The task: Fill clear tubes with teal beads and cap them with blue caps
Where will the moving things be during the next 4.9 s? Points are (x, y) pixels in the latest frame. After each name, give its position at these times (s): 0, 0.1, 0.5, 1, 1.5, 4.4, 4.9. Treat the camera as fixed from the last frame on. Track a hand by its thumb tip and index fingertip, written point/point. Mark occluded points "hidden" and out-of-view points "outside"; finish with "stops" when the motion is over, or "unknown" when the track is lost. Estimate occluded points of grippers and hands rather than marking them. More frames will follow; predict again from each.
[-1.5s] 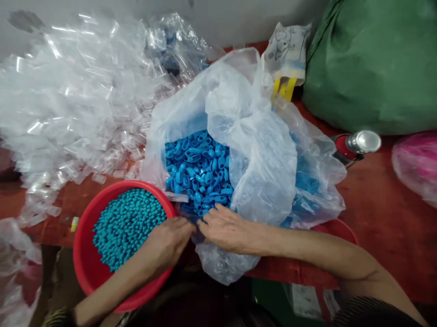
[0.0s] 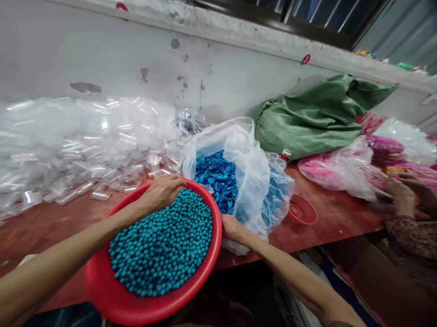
red basin of teal beads: (156, 250) (154, 249) (149, 250) (154, 246) (158, 249) (166, 242) (166, 242)
left hand: (183, 187)/(185, 187) (164, 191)/(168, 192) (118, 205)/(125, 199) (119, 210)/(126, 198) (117, 209)/(126, 202) unknown

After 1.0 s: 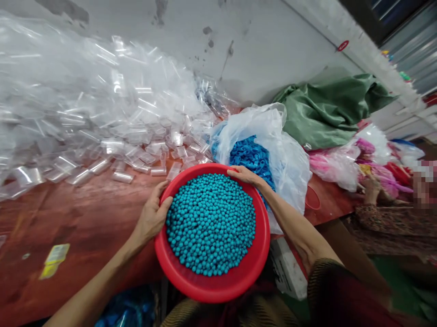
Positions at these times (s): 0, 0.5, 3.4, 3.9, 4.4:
right hand: (227, 173)/(226, 177) (227, 173)/(225, 175) (228, 171)/(225, 169) (207, 146)/(201, 142) (184, 136)/(184, 138)

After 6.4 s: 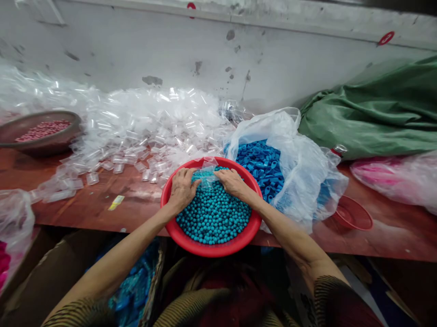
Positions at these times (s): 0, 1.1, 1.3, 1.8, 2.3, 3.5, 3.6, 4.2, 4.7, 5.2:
clear plastic tube: hidden (223, 180) (226, 186) (224, 191) hidden hidden hidden (208, 189) (210, 192) (203, 198)
left hand: (199, 179)/(198, 170) (216, 175)/(209, 178) (224, 186)/(216, 183) (218, 190)/(217, 184) (219, 217)/(215, 208) (210, 223)/(212, 205) (209, 224)/(212, 208) (211, 214)/(211, 200) (210, 204)/(210, 180) (205, 208)/(204, 187)
right hand: (223, 179)/(213, 176) (230, 181)/(224, 177) (233, 186)/(229, 182) (234, 194)/(225, 188) (220, 214)/(214, 217) (199, 177)/(194, 179) (187, 178)/(183, 173) (212, 188)/(211, 187) (213, 176)/(208, 173) (230, 169)/(227, 177)

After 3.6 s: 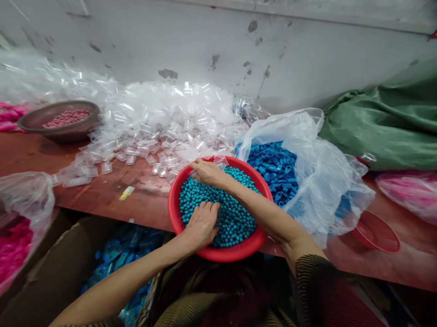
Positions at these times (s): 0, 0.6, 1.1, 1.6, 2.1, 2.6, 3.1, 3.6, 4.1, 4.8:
clear plastic tube: hidden (217, 189) (219, 193) (211, 198) (214, 188) (213, 193) (211, 197) (210, 202) (214, 200) (219, 198)
handful of blue caps: hidden hidden hidden hidden hidden hidden hidden (273, 167) (263, 168) (247, 180)
left hand: (215, 226)/(219, 209) (217, 216)/(219, 201) (218, 205)/(220, 181) (212, 208)/(212, 187) (226, 198)/(220, 182) (224, 199)/(225, 188) (214, 200)/(210, 182) (211, 207)/(208, 197) (218, 203)/(214, 198) (220, 202)/(217, 199)
right hand: (196, 176)/(192, 171) (221, 189)/(220, 188) (223, 177)/(218, 173) (241, 171)/(237, 179) (232, 172)/(225, 176) (213, 181)/(213, 176) (200, 191)/(198, 181) (264, 160)/(265, 161) (259, 160)/(256, 160) (240, 176)/(234, 175)

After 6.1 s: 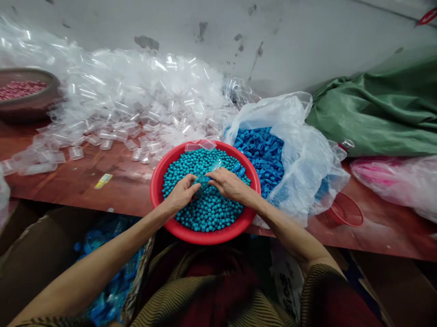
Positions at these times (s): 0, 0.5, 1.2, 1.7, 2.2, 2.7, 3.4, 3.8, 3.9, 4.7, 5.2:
clear plastic tube: (201, 182) (202, 184) (201, 187) (197, 186) (203, 189) (203, 190) (203, 190) (206, 190) (208, 191) (206, 190) (205, 194)
left hand: (203, 185)/(199, 184) (204, 185)/(200, 185) (207, 188)/(205, 174) (202, 184)/(202, 175) (209, 187)/(208, 177) (209, 188)/(208, 180) (210, 190)/(209, 175) (213, 190)/(212, 179) (214, 190)/(213, 179) (210, 190)/(209, 177) (213, 191)/(209, 182)
right hand: (211, 182)/(206, 179) (214, 184)/(206, 179) (210, 182)/(203, 179) (206, 185)/(199, 181) (210, 185)/(210, 187) (216, 190)/(209, 186) (198, 208)/(204, 173) (206, 198)/(204, 176) (213, 187)/(205, 178) (204, 196)/(205, 179) (199, 209)/(204, 180)

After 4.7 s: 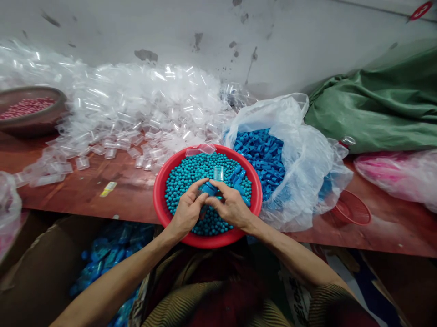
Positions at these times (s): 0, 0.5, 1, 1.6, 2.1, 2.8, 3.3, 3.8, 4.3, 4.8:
clear plastic tube: (207, 193) (206, 197) (208, 201) (208, 198) (207, 197) (207, 199) (209, 208) (203, 202) (208, 197) (210, 203)
blue plastic cap: (209, 188) (206, 191) (209, 193) (211, 193) (209, 192) (207, 191) (208, 200) (205, 189) (208, 187) (209, 194)
left hand: (211, 193)/(209, 181) (213, 194)/(209, 186) (213, 196)/(210, 190) (214, 200)/(209, 192) (212, 199)/(208, 187) (215, 198)/(212, 187) (215, 201)/(214, 195) (209, 194)/(206, 185) (217, 196)/(211, 182) (216, 197)/(214, 192)
right hand: (205, 200)/(205, 182) (201, 213)/(204, 184) (199, 216)/(205, 186) (218, 191)/(208, 183) (213, 191)/(204, 183) (202, 217)/(204, 185) (201, 219)/(205, 188) (212, 199)/(207, 182) (205, 214)/(208, 181) (203, 218)/(209, 188)

